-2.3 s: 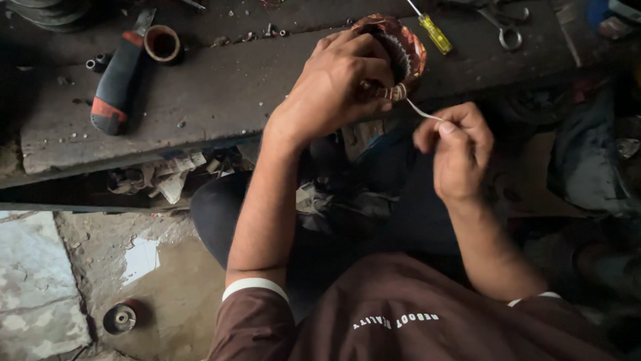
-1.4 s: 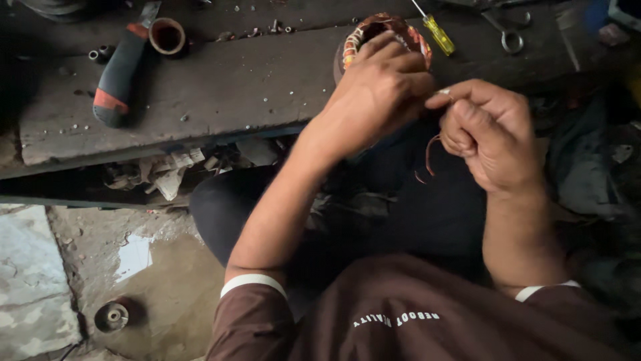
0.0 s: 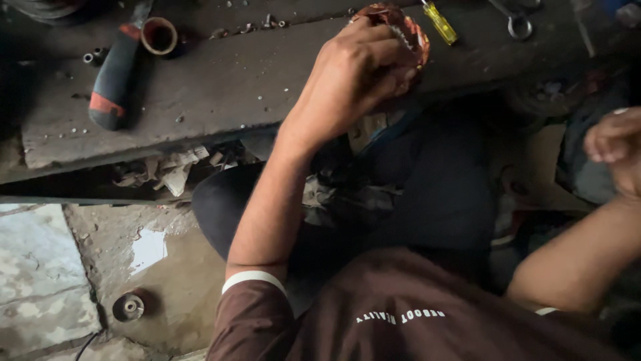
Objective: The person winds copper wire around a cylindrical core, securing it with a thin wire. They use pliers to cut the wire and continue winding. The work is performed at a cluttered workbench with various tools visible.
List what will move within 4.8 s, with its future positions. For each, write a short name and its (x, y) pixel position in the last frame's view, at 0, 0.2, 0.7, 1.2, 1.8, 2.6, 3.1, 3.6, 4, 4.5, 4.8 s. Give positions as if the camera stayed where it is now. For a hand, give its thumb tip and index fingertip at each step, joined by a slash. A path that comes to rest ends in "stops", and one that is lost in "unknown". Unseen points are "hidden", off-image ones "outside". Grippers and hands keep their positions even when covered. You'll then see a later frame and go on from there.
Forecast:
copper-wound cylindrical motor stator: (387, 46) (387, 50) (372, 53) stops
thin copper wire piece: hidden hidden hidden hidden (486, 98) (476, 96) (474, 86) (473, 75) (477, 75) (457, 37) (442, 81)
left hand: (404, 76)/(405, 62) (408, 73)/(410, 58) (434, 93)/(431, 81) (447, 95)/(449, 89) (449, 99)/(439, 88) (471, 109)/(477, 67) (455, 103)/(457, 78) (450, 112)/(469, 81) (452, 112)/(471, 93) (463, 108)/(457, 92) (467, 119)/(460, 98)
right hand: (608, 129)/(598, 143) outside/(635, 140) outside/(616, 103) (455, 90)/(462, 98) (536, 94)/(529, 100) (528, 90)/(521, 93) (519, 99)/(488, 108) (479, 109)/(480, 98) (490, 95)/(489, 94) (445, 99)/(471, 97) (465, 113)/(480, 110)

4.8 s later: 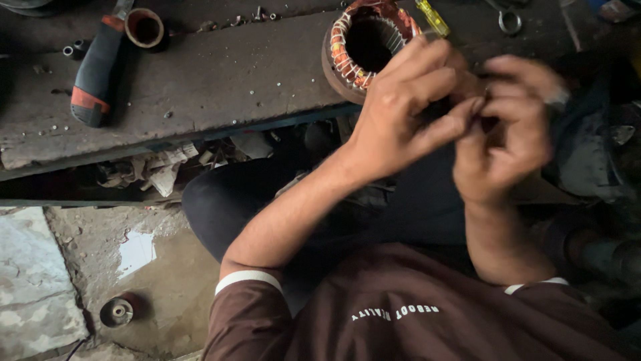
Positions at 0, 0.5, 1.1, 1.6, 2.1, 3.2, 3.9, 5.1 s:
copper-wound cylindrical motor stator: (371, 46) (371, 46) (383, 46) (384, 47) (381, 48) stops
white binding string: hidden (403, 103) (421, 96) (424, 92) (416, 114) (411, 117) (407, 114) (386, 106)
thin copper wire piece: (444, 73) (423, 133) (427, 85) (423, 82) (419, 77) (417, 77) (412, 73) hidden
left hand: (470, 111)/(464, 90) (446, 94)/(440, 79) (400, 85)/(402, 67) (398, 85)/(400, 71) (398, 86)/(399, 73) (400, 85)/(401, 72) (395, 88)/(400, 72) (394, 86)/(400, 72)
right hand: (468, 105)/(483, 103) (463, 110)/(466, 107) (442, 92)/(443, 87) (446, 84)/(442, 77) (436, 74)/(438, 76) (432, 76)/(432, 73) (422, 68)/(417, 68) (409, 90)/(408, 81)

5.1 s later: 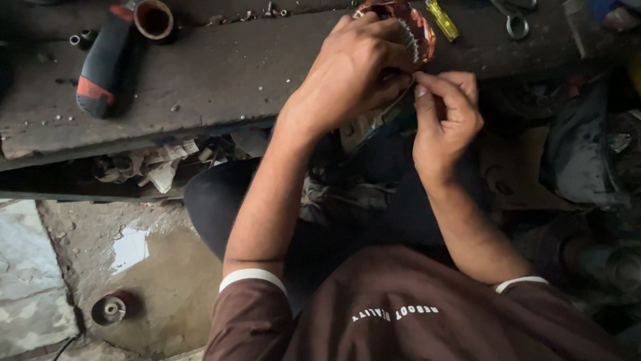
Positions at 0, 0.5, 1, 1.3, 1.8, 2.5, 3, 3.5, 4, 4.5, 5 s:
thin copper wire piece: hidden (404, 140) hidden hidden hidden hidden hidden hidden (402, 155) (405, 145) (407, 136)
right hand: (419, 87)/(418, 78) (410, 93)/(429, 80) (399, 95)/(407, 90) (415, 90)/(421, 84) (413, 88)/(418, 84) (410, 88)/(420, 83) (419, 88)/(425, 82) (423, 85)/(426, 80) (420, 91)/(421, 84) (400, 104)/(415, 83) (424, 91)/(426, 80)

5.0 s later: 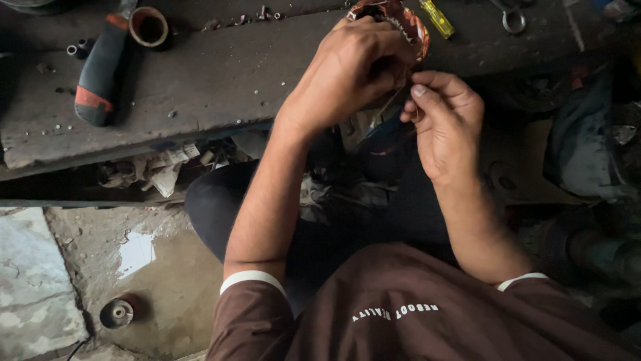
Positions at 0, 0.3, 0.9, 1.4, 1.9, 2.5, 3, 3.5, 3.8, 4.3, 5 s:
left hand: (398, 72)/(404, 61) (404, 75)/(403, 61) (398, 71)/(395, 57) (408, 65)/(406, 49) (399, 81)/(401, 70) (399, 78)/(403, 68) (401, 79)/(400, 62) (405, 76)/(405, 59) (407, 68)/(400, 54) (403, 65)/(400, 43) (402, 79)/(401, 63)
right hand: (417, 90)/(419, 79) (416, 93)/(415, 82) (404, 105)/(413, 81) (430, 82)/(421, 77) (409, 98)/(410, 85) (414, 90)/(414, 87) (411, 90)/(412, 84) (416, 86)/(417, 79) (413, 86)/(415, 80) (421, 85)/(422, 77) (411, 78)/(414, 77)

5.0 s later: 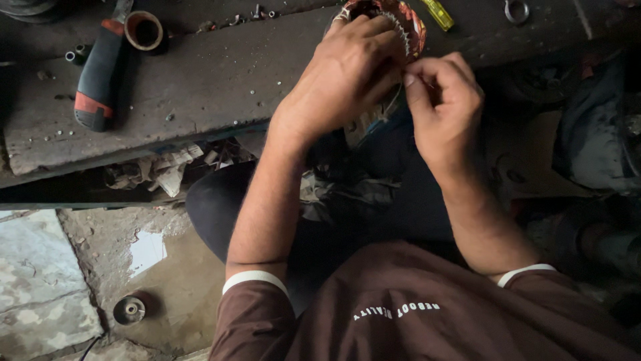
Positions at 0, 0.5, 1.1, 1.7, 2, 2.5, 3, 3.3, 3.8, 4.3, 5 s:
white binding string: (392, 102) (386, 110) (381, 119) hidden hidden hidden hidden hidden hidden (408, 82) hidden
left hand: (397, 75)/(395, 58) (402, 77)/(395, 60) (386, 99)/(382, 84) (389, 91)/(381, 77) (397, 81)/(390, 68) (404, 83)/(397, 62) (400, 83)/(398, 67) (402, 78)/(407, 57) (395, 81)/(395, 57) (373, 50)/(372, 36) (423, 85)/(416, 58)
right hand: (406, 74)/(409, 73) (411, 85)/(420, 73) (392, 107)/(390, 97) (389, 93)/(401, 89) (409, 81)/(413, 83) (398, 91)/(408, 90) (406, 77)/(412, 79) (413, 78)/(413, 81) (413, 76)/(412, 81) (430, 84)/(434, 80) (442, 60)/(433, 70)

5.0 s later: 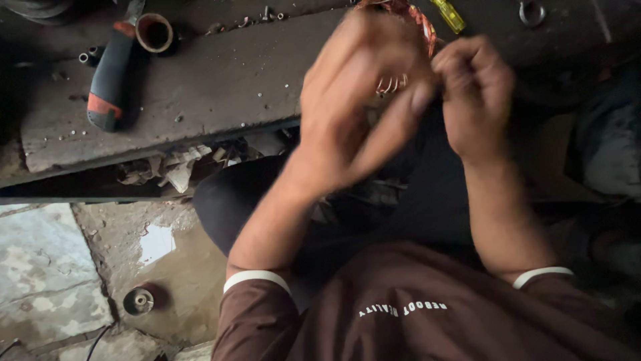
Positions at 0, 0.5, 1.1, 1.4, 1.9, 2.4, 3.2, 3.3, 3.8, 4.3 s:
white binding string: hidden hidden (428, 72) (421, 70) (431, 72) (421, 78) (442, 79) (443, 77) (424, 100) (403, 112)
left hand: (423, 88)/(416, 62) (419, 84)/(419, 66) (415, 78)/(417, 64) (418, 66)/(416, 52) (416, 80)/(426, 64) (414, 94)/(424, 75) (408, 79)/(415, 68) (404, 75)/(412, 62) (398, 84)/(416, 47) (401, 62)/(410, 19)
right hand: (448, 61)/(440, 70) (486, 46)/(469, 66) (536, 4)/(516, 54) (533, 0)/(500, 64) outside/(519, 40) outside/(536, 48) outside/(603, 49) outside/(609, 48) (472, 110)/(439, 122) (380, 138)/(384, 145)

